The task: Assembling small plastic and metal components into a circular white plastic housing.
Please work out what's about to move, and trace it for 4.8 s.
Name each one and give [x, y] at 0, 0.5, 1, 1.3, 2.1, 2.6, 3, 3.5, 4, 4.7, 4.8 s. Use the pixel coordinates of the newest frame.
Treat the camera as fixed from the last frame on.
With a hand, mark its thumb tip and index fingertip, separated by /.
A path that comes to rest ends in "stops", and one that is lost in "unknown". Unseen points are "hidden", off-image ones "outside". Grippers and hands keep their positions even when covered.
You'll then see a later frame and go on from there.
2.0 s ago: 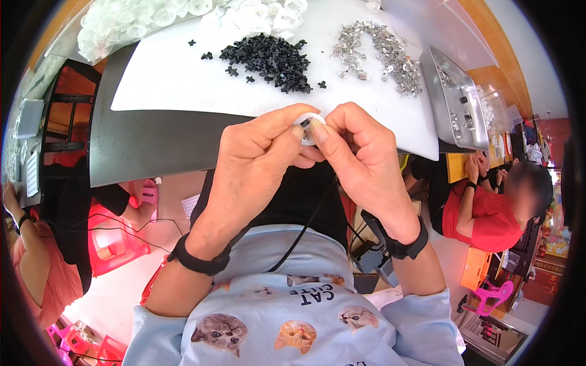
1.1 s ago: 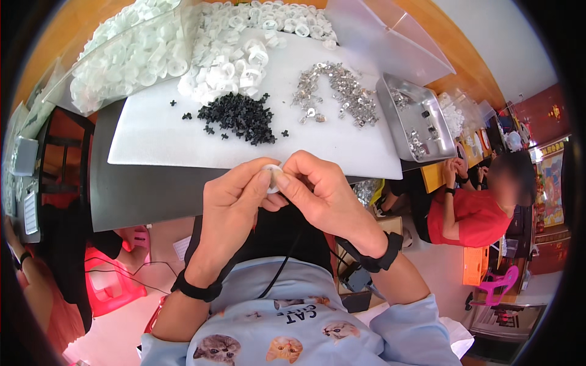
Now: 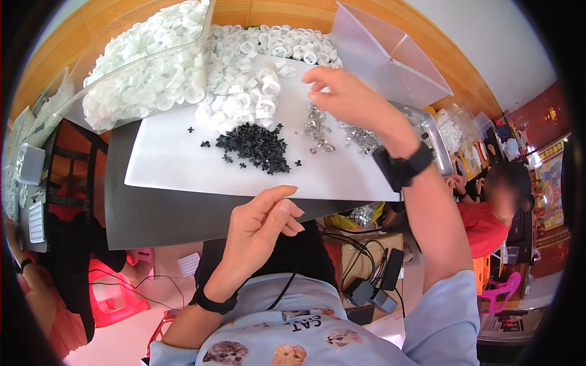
white round plastic housing: hidden [285, 88] [297, 210] [288, 206] [289, 198] [289, 191] [289, 190] [291, 192] [292, 194] stops
left hand: [287, 202]/[296, 191] [288, 203]/[298, 193] [276, 181]/[298, 184] [274, 188]/[291, 181] [290, 203]/[289, 185] [278, 186]/[291, 179] [276, 183]/[290, 178] [279, 184]/[293, 179] [278, 181]/[298, 185] stops
right hand: [313, 93]/[312, 83] [293, 87]/[307, 93] [309, 199]/[320, 199] [294, 204]/[302, 204] [347, 148]/[346, 144] [345, 154]/[344, 157] [355, 151]/[350, 143] [357, 140]/[361, 143] [312, 202]/[312, 199] [301, 201]/[304, 201] [304, 199]/[303, 199]

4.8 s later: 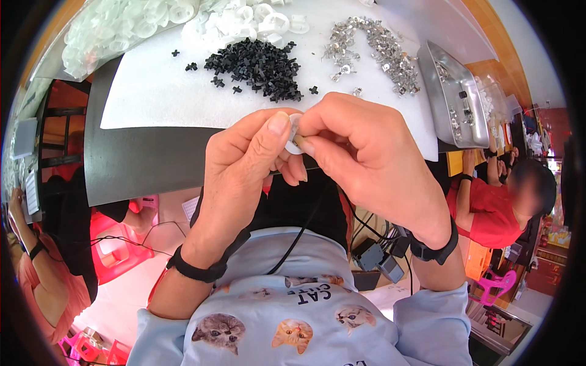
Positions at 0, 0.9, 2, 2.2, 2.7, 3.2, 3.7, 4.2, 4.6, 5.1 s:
white round plastic housing: [294, 134] [291, 129] [283, 124] [284, 124] [289, 122] [280, 123] [275, 122] [278, 125] [279, 124] [285, 129]
small black plastic cross piece: [313, 90] [313, 90] [313, 90] [313, 90] [313, 90] [313, 90] [313, 90] [313, 90] [315, 95] [317, 104]
small silver metal contact: [297, 142] [288, 130] [285, 126] [285, 126] [281, 125] [278, 123] [273, 122] [276, 126] [277, 124] [282, 130]
left hand: [278, 115]/[305, 119] [272, 113]/[298, 111] [273, 131]/[285, 104] [273, 130]/[285, 103] [282, 132]/[288, 104] [250, 111]/[288, 102] [243, 109]/[283, 101] [246, 111]/[285, 106] [250, 106]/[288, 106] [247, 100]/[298, 119]
right hand: [315, 137]/[314, 138] [322, 154]/[307, 135] [297, 140]/[295, 137] [297, 140]/[294, 140] [295, 141]/[303, 140] [318, 116]/[316, 125] [350, 83]/[349, 84] [338, 88]/[334, 84] [323, 91]/[331, 89] [325, 94]/[324, 108]

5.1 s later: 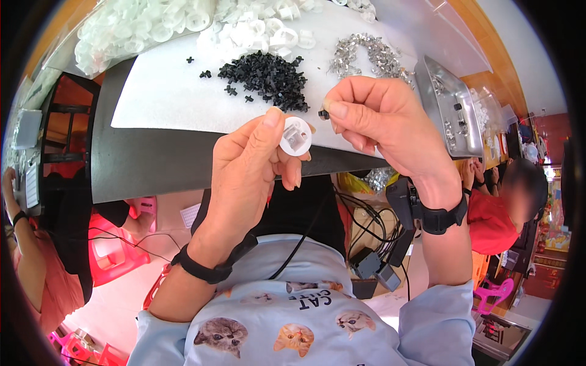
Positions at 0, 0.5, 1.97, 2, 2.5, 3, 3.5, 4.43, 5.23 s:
white round plastic housing: [295, 136] [298, 144] [304, 142] [305, 142] [305, 145] [304, 142] [309, 144] [310, 149] [312, 151]
small black plastic cross piece: [324, 114] [302, 133] [304, 131] [304, 131] [302, 133] [300, 135] [306, 140] [307, 144] [308, 146]
small silver metal contact: [292, 137] [295, 145] hidden hidden hidden [302, 146] [308, 149] hidden hidden
left hand: [262, 108]/[306, 128] [273, 103]/[301, 145] [289, 103]/[308, 153] [289, 103]/[308, 153] [289, 104]/[304, 153] [283, 112]/[309, 137] [290, 138]/[313, 132] [300, 145]/[320, 137] [297, 149]/[318, 138]
right hand: [332, 106]/[331, 118] [314, 129]/[318, 135] [313, 128]/[324, 131] [314, 129]/[324, 132] [313, 133]/[325, 127] [314, 129]/[330, 134] [319, 144]/[331, 155] [319, 151]/[330, 161] [320, 156]/[332, 166]

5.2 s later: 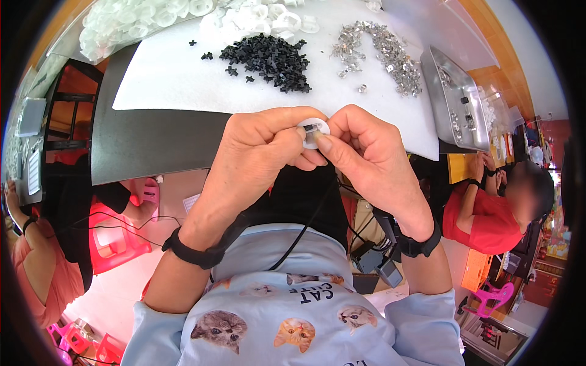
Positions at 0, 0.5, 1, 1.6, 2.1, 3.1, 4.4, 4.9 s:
white round plastic housing: [309, 25] [309, 25] [309, 25] [309, 25] [309, 30] [303, 120] [302, 117] [298, 118]
left hand: [297, 130]/[320, 120] [309, 131]/[326, 122] [309, 127]/[320, 120] [310, 125]/[322, 116] [315, 130]/[324, 123] [301, 118]/[309, 98] [290, 114]/[306, 102] [284, 110]/[305, 102]
right hand: [321, 138]/[333, 149] [322, 142]/[334, 152] [320, 141]/[330, 150] outside [313, 25]/[319, 22] [324, 91]/[328, 122] [382, 92]/[381, 87] [373, 92]/[369, 89]

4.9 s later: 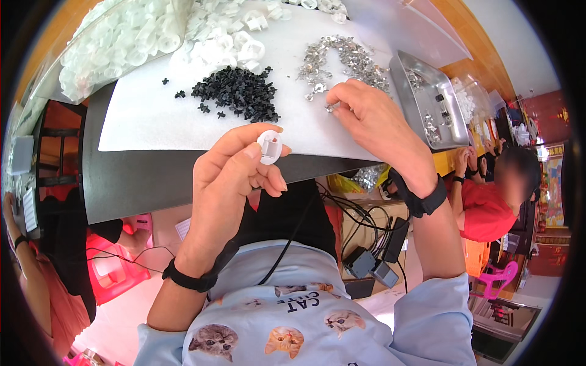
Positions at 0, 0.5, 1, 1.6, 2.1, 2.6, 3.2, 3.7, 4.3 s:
white round plastic housing: [268, 147] [272, 151] [319, 117] [299, 102] [299, 102] [300, 127] [299, 134] [302, 139] [296, 136]
small silver metal contact: [331, 108] [340, 105] [343, 110] [339, 115] [339, 114] [319, 129] [304, 140] [305, 140] [295, 136]
left hand: [253, 143]/[274, 130] [284, 130]/[289, 147] [330, 118]/[324, 114] [319, 93]/[312, 100] [279, 87]/[301, 90] [283, 116]/[303, 117] [285, 119]/[305, 122] [288, 124]/[305, 125] [282, 128]/[298, 122]
right hand: [342, 108]/[337, 105] [351, 106]/[348, 105] [354, 120]/[349, 120] [352, 110]/[350, 111] [349, 112]/[347, 113] [329, 129]/[324, 131] [319, 139]/[317, 140] [316, 145]/[319, 142] [310, 147]/[307, 141]

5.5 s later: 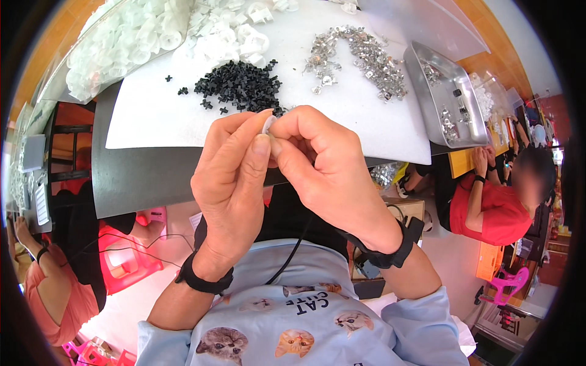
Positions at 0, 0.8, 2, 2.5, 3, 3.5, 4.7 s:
white round plastic housing: [268, 128] [229, 122] [238, 131] [255, 141] [253, 143] [252, 146] [249, 140]
small black plastic cross piece: hidden hidden [295, 104] [277, 129] [249, 136] hidden [244, 134]
small silver metal contact: hidden [229, 123] [237, 132] [253, 143] hidden hidden [248, 144]
left hand: [261, 137]/[269, 113] [203, 117]/[227, 103] [212, 110]/[249, 117] [227, 104]/[264, 132] [224, 102]/[259, 147] [222, 103]/[260, 144] [221, 111]/[263, 128]
right hand: [278, 143]/[280, 144] [303, 113]/[301, 106] [301, 102]/[304, 105] [283, 120]/[287, 132] [258, 132]/[267, 135] [262, 133]/[265, 128] [265, 141]/[285, 160]

